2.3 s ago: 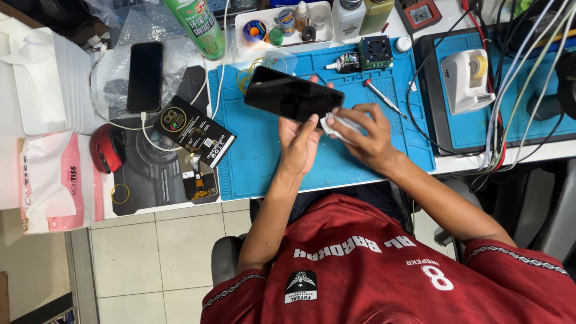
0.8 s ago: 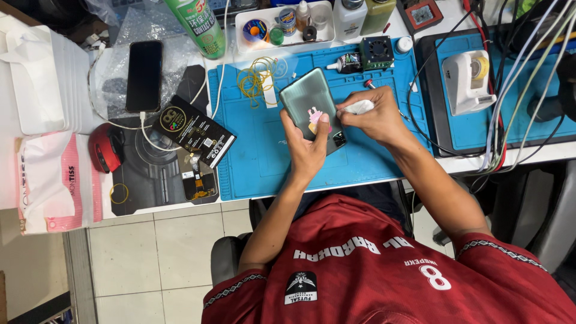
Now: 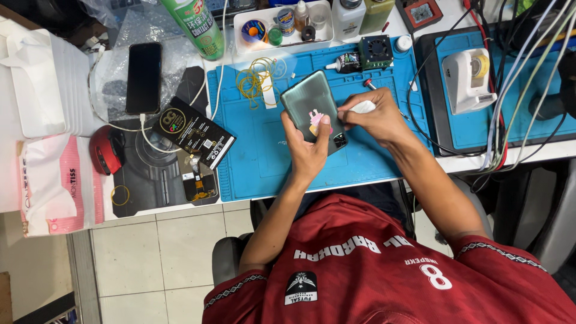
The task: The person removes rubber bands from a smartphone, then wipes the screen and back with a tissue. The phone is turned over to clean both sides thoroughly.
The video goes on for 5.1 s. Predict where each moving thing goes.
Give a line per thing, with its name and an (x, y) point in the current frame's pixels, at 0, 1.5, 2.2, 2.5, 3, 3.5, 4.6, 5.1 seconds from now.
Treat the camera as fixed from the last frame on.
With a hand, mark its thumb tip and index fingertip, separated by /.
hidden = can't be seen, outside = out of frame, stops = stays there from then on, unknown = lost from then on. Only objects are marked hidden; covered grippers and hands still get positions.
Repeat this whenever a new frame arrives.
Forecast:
left hand: (328, 118)/(307, 107) (335, 125)/(315, 117) (332, 126)/(311, 117) (330, 126)/(308, 119) (335, 128)/(314, 117) (334, 127)/(313, 120) stops

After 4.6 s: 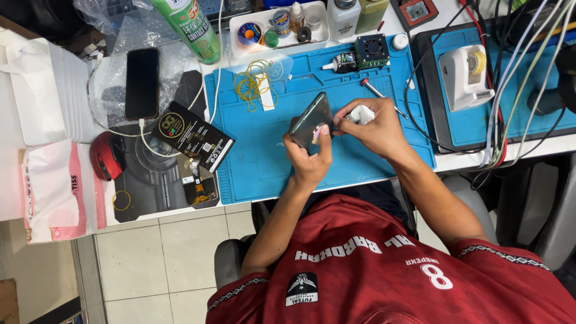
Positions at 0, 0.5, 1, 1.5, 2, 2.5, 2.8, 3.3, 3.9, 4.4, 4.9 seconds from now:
green-backed smartphone with sticker: (311, 121) (317, 122) (303, 121) (270, 112) (283, 116) (287, 120) (292, 121) (299, 115) (326, 119) (329, 114) (333, 115)
crumpled white tissue: (361, 114) (354, 111) (362, 110) (387, 101) (356, 113) (358, 86) (316, 72) (330, 65) (373, 62) (385, 62) (398, 68)
left hand: (328, 129)/(304, 123) (330, 130)/(308, 123) (312, 125)/(289, 112) (262, 113)/(258, 99) (273, 108)/(287, 88) (274, 110)/(291, 93) (278, 110)/(296, 96) (281, 103)/(306, 86) (306, 106)/(342, 98) (310, 111)/(346, 93) (309, 108)/(352, 90)
right hand: (339, 121)/(337, 119) (340, 121)/(339, 122) (349, 119)/(346, 119) (367, 100)/(366, 103) (357, 114)/(348, 106) (341, 89)/(338, 82) (313, 77)/(306, 71) (320, 80)/(313, 55) (367, 56)/(362, 58) (379, 61)/(388, 55) (382, 65)/(385, 51)

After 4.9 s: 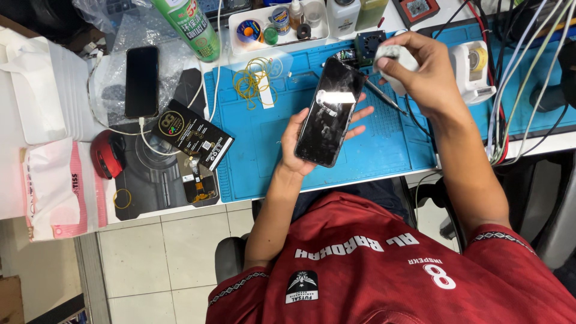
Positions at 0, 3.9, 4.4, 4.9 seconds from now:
crumpled white tissue: (395, 65) hidden (405, 0) (406, 16)
left hand: (306, 105)/(349, 87) (307, 105)/(334, 82) (309, 105)/(332, 84) (327, 109)/(324, 80)
right hand: (379, 62)/(382, 48) (385, 3)/outside outside (392, 16)/outside

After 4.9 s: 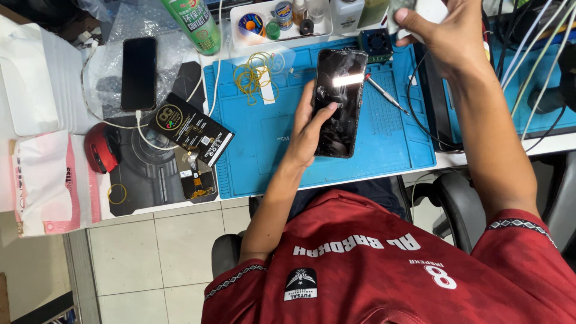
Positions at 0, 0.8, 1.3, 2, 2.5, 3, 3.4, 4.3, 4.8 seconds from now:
green-backed smartphone with sticker: (337, 103) (341, 112) (335, 114) (330, 114) (329, 118) (330, 116) (332, 116) (335, 115) (337, 117)
crumpled white tissue: (418, 14) (404, 46) (350, 132) (346, 135) (369, 85) (349, 132) (351, 123) (363, 94) (359, 113)
left hand: (334, 106)/(331, 77) (344, 118)/(335, 86) (339, 113)/(324, 69) (337, 115)/(319, 62) (337, 122)/(323, 64) (338, 118)/(321, 61) stops
right hand: (404, 14)/outside (394, 50)/(388, 37) (363, 131)/(346, 123) (361, 128)/(348, 123) (362, 112)/(353, 107) (360, 124)/(350, 123) (359, 119)/(355, 119) (365, 116)/(358, 106) (364, 123)/(364, 108)

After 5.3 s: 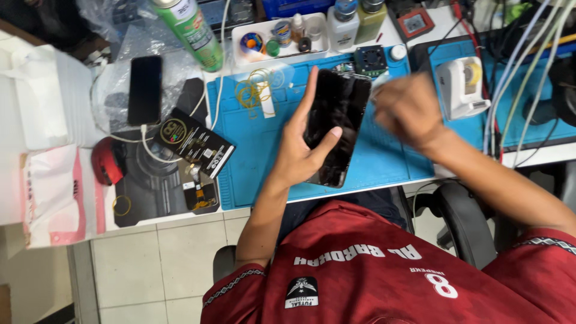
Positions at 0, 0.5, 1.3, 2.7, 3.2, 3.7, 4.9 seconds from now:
green-backed smartphone with sticker: (336, 129) (328, 130) (329, 126) (322, 108) (328, 115) stops
crumpled white tissue: (380, 86) (357, 125) (359, 103) (336, 143) (354, 89) (357, 84) (361, 84)
left hand: (337, 131)/(314, 71) (334, 128)/(310, 72) (335, 127)/(314, 72) (328, 107)/(302, 51) (333, 111)/(312, 56) (334, 111)/(311, 56) (336, 117)/(314, 59)
right hand: (371, 115)/(372, 108) (357, 128)/(348, 126) (362, 124)/(351, 125) (353, 140)/(339, 137) (365, 106)/(349, 104) (359, 114)/(347, 113) (364, 115)/(357, 112)

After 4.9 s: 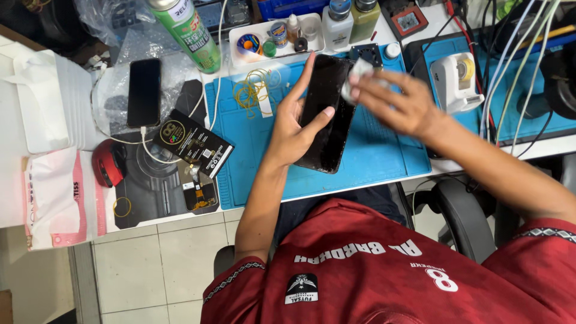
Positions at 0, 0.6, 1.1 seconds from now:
crumpled white tissue: (357, 79) (347, 105) (350, 102)
right hand: (361, 110)/(353, 107) (360, 122)/(352, 118) (359, 116)/(351, 113)

